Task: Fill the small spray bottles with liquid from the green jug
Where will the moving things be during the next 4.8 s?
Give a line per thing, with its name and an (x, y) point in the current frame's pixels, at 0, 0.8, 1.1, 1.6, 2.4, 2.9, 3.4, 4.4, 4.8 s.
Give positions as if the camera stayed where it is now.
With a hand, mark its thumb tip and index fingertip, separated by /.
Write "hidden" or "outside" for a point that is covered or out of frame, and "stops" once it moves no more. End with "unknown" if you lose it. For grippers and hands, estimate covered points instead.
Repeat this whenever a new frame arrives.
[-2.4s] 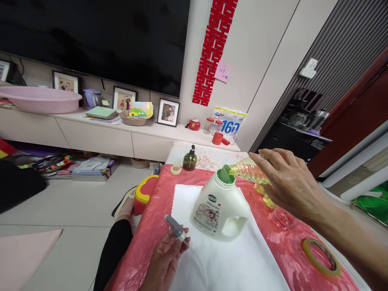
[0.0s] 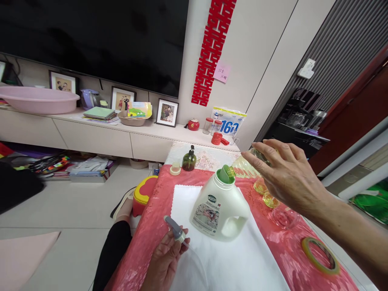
ribbed yellow spray bottle: (247, 164) (247, 162) (253, 170) (254, 274) (219, 287) outside outside outside outside
grey and pale green spray head: (175, 228) (175, 228) (174, 227) (164, 226) (177, 242) (186, 252) (187, 250) (185, 245) (191, 245)
left hand: (179, 239)/(180, 229) (179, 240)/(179, 228) (179, 239)/(178, 228) (172, 233)/(169, 224) (183, 254)/(179, 237) (196, 271)/(192, 250) (197, 270)/(195, 250) (195, 264)/(192, 250) (195, 263)/(191, 248)
right hand: (269, 166)/(246, 155) (262, 164)/(245, 158) (268, 175)/(254, 158) (256, 286)/(251, 244) outside/(225, 260) outside/(223, 264) outside/(221, 267) outside/(216, 267) outside/(215, 268)

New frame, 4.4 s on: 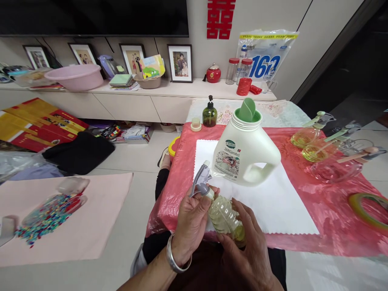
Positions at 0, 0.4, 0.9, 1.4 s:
grey and pale green spray head: (201, 182) (207, 183) (205, 190) (197, 188)
right hand: (224, 231)/(234, 202) (224, 232)/(232, 202) (223, 237)/(227, 203) (227, 240)/(223, 204)

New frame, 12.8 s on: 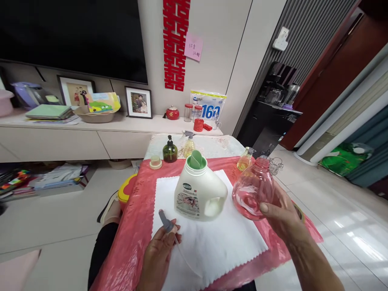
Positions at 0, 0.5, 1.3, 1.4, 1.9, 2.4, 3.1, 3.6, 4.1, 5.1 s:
clear pink spray bottle: (253, 192) (244, 174) (228, 161) (227, 161) (226, 158) (226, 156) (227, 156) (227, 156) (228, 155) (228, 150)
right hand: (259, 203)/(254, 171) (236, 186)/(240, 155) (230, 170)/(224, 145) (230, 168)/(222, 145) (229, 165)/(220, 144) (231, 161)/(220, 141) (231, 161)/(221, 140) (230, 160)/(221, 140) (235, 157)/(222, 138) (242, 152)/(221, 135)

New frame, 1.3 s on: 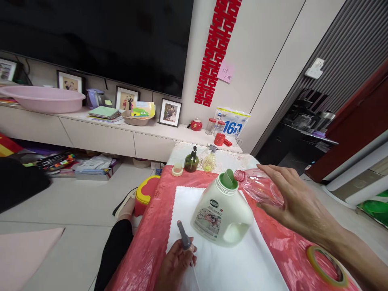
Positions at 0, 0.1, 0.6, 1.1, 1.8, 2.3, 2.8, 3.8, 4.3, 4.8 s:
clear pink spray bottle: (261, 186) (260, 185) (259, 182) (260, 181) (260, 181) (260, 180) (261, 179) (262, 174) (261, 173) (257, 170)
right hand: (264, 196)/(259, 168) (264, 194)/(258, 168) (263, 191)/(255, 167) (266, 187)/(256, 164) (266, 186)/(257, 164) (265, 185)/(257, 163) (270, 183)/(258, 161) (279, 179)/(259, 159) (277, 175)/(257, 157) (273, 171)/(252, 159)

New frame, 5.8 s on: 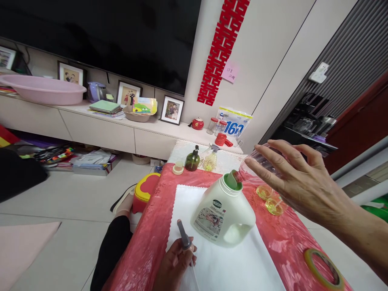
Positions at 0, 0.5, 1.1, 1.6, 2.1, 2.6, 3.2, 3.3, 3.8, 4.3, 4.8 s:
clear pink spray bottle: (258, 167) (264, 183) (256, 283) (238, 290) outside outside outside outside outside outside outside
grey and pink spray head: (184, 234) (183, 235) (172, 225) (180, 231) (195, 246) (199, 243) (198, 247) (198, 247) (200, 248) (205, 254) (197, 243)
left hand: (190, 247)/(192, 242) (189, 247)/(190, 239) (182, 232)/(180, 226) (192, 243)/(187, 233) (210, 262)/(202, 244) (213, 263)/(207, 249) (214, 268)/(208, 249) (213, 267)/(209, 251) (215, 269)/(213, 257) (211, 283)/(215, 264) (207, 263)/(207, 256)
right hand: (271, 170)/(251, 161) (272, 192)/(262, 169) outside/(255, 257) outside/(239, 264) outside/(230, 267) outside/(232, 270) outside/(234, 269) outside/(235, 270) outside/(237, 270) outside/(225, 279) (243, 282)/(208, 272)

